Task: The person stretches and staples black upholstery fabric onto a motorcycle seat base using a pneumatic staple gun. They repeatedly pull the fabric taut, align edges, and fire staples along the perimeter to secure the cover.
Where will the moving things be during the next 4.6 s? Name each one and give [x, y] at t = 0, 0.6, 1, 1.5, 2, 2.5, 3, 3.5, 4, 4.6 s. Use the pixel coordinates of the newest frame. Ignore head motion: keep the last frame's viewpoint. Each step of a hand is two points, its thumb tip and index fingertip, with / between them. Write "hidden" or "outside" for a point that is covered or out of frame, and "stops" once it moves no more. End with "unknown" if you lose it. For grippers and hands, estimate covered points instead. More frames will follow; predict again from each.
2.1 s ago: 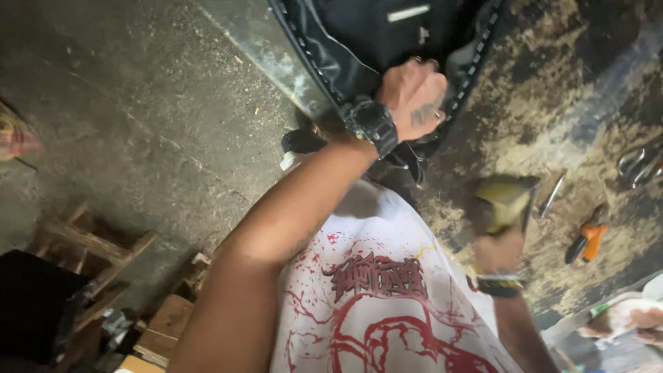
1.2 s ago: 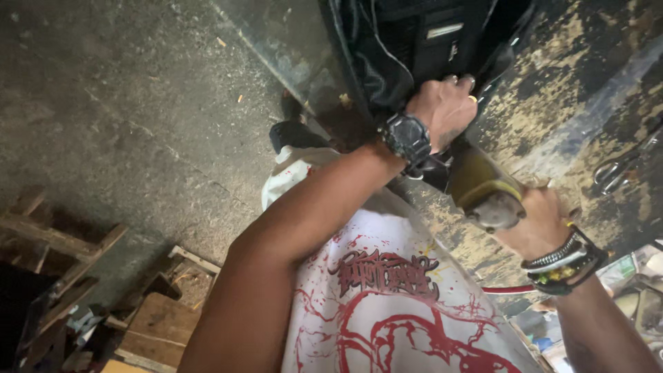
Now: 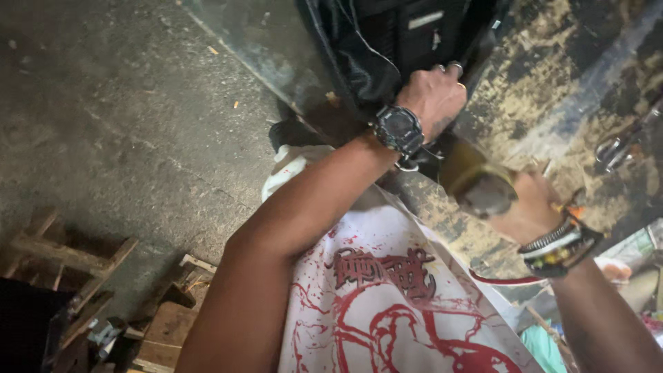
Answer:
black upholstered motorcycle seat: [404, 50] [369, 39] [358, 49] [355, 54] [371, 63] [369, 58] [411, 12] [406, 11] [385, 22] [387, 24]
yellow pneumatic staple gun: [477, 181] [510, 225] [523, 229] [530, 233] [530, 233] [530, 233] [530, 233] [530, 233] [530, 233] [514, 209]
thin metal prying tool: [546, 169] [546, 169] [546, 169] [546, 169] [543, 164] [535, 145] [525, 120] hidden hidden [566, 158]
left hand: [441, 104]/[443, 97] [427, 130]/[422, 96] [411, 135]/[409, 84] [407, 131]/[390, 83] [370, 158]/[390, 136] [408, 141]/[387, 126] [413, 125]/[439, 65] [405, 118]/[410, 79] [403, 104]/[407, 79] [420, 115]/[422, 85]
right hand: [476, 197]/[490, 192] [467, 223]/[479, 209] [437, 207]/[468, 184] [513, 176]/[520, 173] [521, 161]/[520, 162] [414, 128]/[405, 135] [479, 97]/[475, 114] [464, 127]/[481, 119] [503, 142]/[519, 139] [425, 210]/[471, 189]

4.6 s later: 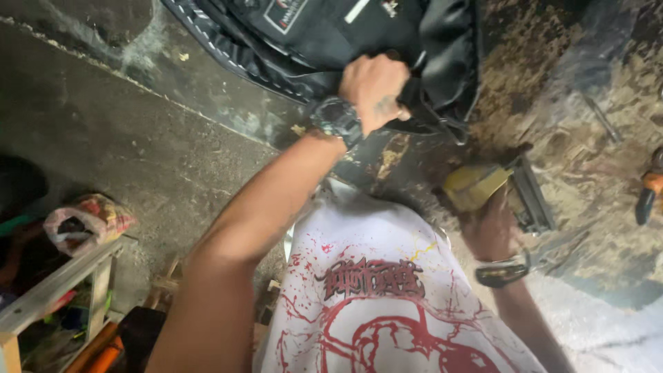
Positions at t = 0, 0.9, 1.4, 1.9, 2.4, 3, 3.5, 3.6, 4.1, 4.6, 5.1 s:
black upholstered motorcycle seat: [342, 44] [376, 43] [371, 47] [369, 49] [366, 45] [364, 41] [365, 40] [364, 43] [345, 31] [334, 22] [331, 23]
yellow pneumatic staple gun: [492, 195] [339, 133] [316, 119] [361, 141] [320, 122] [325, 126] [338, 129] [327, 123] [294, 139] [514, 226] [551, 242]
left hand: [405, 114]/[396, 85] [433, 109]/[437, 98] [438, 98]/[439, 100] [434, 115]/[435, 101] [433, 109]/[435, 97] [429, 101]/[435, 98] [434, 107]/[436, 104] [434, 107]/[436, 103] [425, 112]/[436, 91] [421, 115]/[436, 69] [410, 108]/[424, 68]
right hand: [454, 208]/[504, 175] [565, 144]/[492, 160] [527, 135]/[459, 163] [572, 155]/[482, 179] [531, 143]/[456, 171] [537, 146]/[460, 173] [546, 147]/[463, 173] [540, 145]/[459, 171] [522, 155]/[455, 174] [599, 206]/[520, 196] [548, 184]/[490, 181]

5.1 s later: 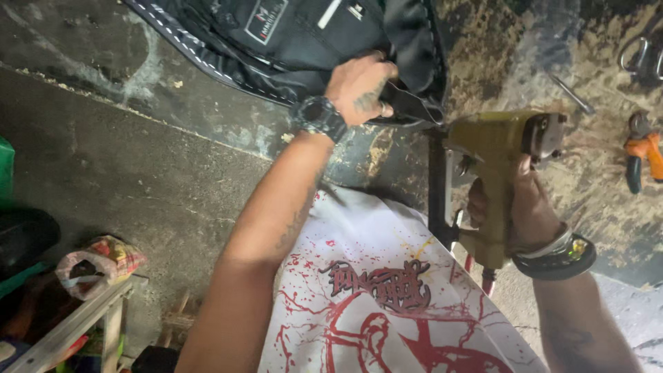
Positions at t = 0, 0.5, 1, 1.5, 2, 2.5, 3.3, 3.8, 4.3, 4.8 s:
black upholstered motorcycle seat: [306, 44] [320, 54] [329, 58] [323, 59] [333, 62] [320, 52] [310, 54] [309, 44] [308, 47] [314, 63]
yellow pneumatic staple gun: [490, 176] [416, 139] [382, 140] [378, 152] [372, 143] [398, 161] [397, 148] [511, 172] [498, 169] [498, 169]
thin metal prying tool: [571, 94] [571, 94] [571, 94] [571, 94] [571, 94] [571, 94] [571, 94] [571, 94] [571, 94] [430, 150]
left hand: [389, 111]/[395, 72] [399, 106]/[416, 84] [412, 112]/[433, 94] [411, 117]/[428, 101] [406, 133]/[433, 103] [408, 129]/[424, 104] [410, 126]/[420, 106] [378, 134]/[390, 116] [362, 129]/[372, 116] [356, 132]/[368, 114]
right hand: [525, 160]/[473, 167] [490, 117]/[454, 151] [451, 120]/[444, 160] [485, 138]/[461, 166] [453, 125]/[444, 168] [483, 148]/[471, 162] [444, 131]/[447, 165] [496, 175]/[538, 183] [557, 104]/[561, 91] [451, 154]/[441, 148]

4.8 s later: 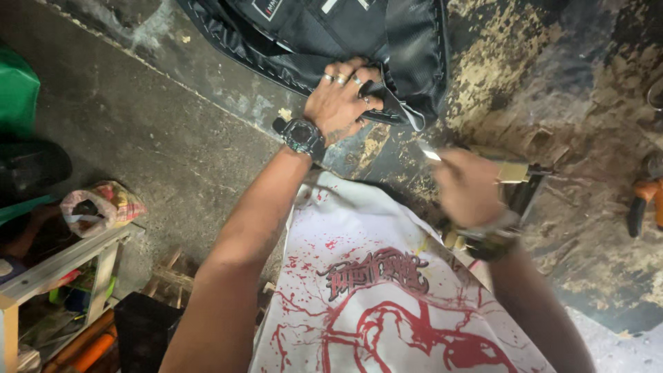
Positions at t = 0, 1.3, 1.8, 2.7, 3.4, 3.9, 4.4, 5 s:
thin metal prying tool: [431, 154] [389, 124] [391, 125] [394, 127] [389, 123] [396, 126] [394, 131] [393, 122]
right hand: [454, 164]/[445, 155] [392, 131]/[398, 137] [394, 127]/[406, 133] [397, 133]/[403, 136] [401, 136]/[406, 136] [397, 130]/[402, 133] [394, 128]/[400, 130] [398, 124]/[409, 130]

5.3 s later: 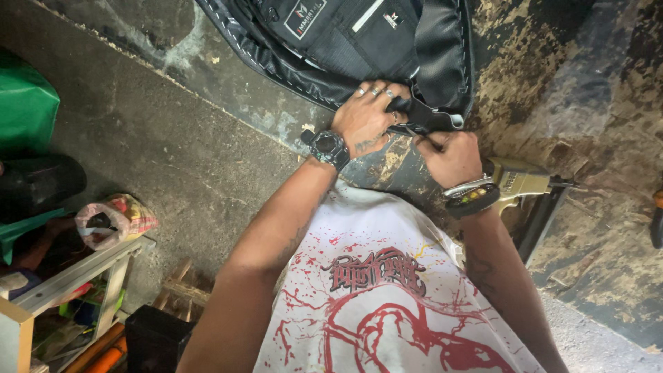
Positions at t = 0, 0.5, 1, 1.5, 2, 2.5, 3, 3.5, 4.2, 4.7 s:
thin metal prying tool: [416, 135] [417, 143] hidden hidden hidden hidden [611, 197] stops
left hand: [386, 137]/[402, 119] [380, 137]/[404, 120] [387, 134]/[407, 107] [410, 122]/[422, 107] [412, 142]/[426, 101] [396, 141]/[412, 80] [400, 142]/[404, 74] [417, 141]/[418, 114] [437, 147]/[429, 131] [429, 151]/[432, 146]
right hand: [418, 139]/[425, 142] [411, 140]/[415, 141] [412, 126]/[420, 151] [422, 130]/[435, 145] [529, 201]/[555, 221] [601, 207]/[612, 213] [564, 209]/[574, 201] [495, 95]/[492, 80] [485, 112]/[471, 98] [478, 126]/[475, 119]

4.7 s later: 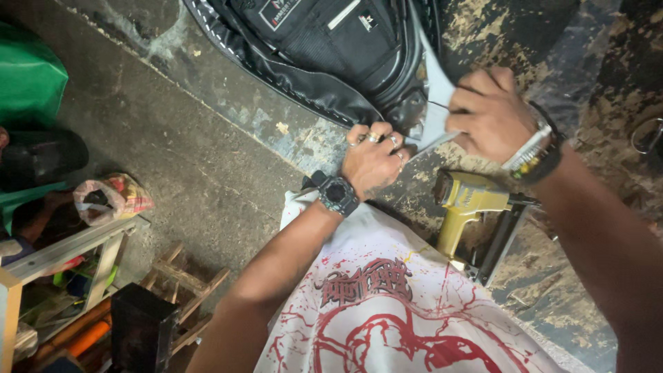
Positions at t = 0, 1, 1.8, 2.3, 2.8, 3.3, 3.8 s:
black upholstered motorcycle seat: [326, 57] [296, 71] [312, 90] [306, 88] [313, 92] [309, 91] [323, 97]
left hand: [403, 159]/[406, 155] [371, 174]/[362, 160] [367, 166]/[356, 151] [363, 160]/[346, 152] [367, 158]/[356, 145] [362, 157]/[352, 149] [375, 149]/[362, 135]
right hand: [452, 139]/[449, 132] [401, 172]/[399, 161] [375, 149]/[375, 142] [406, 143]/[412, 127] [375, 167]/[367, 152] [369, 161]/[367, 156] [450, 212]/[492, 191]

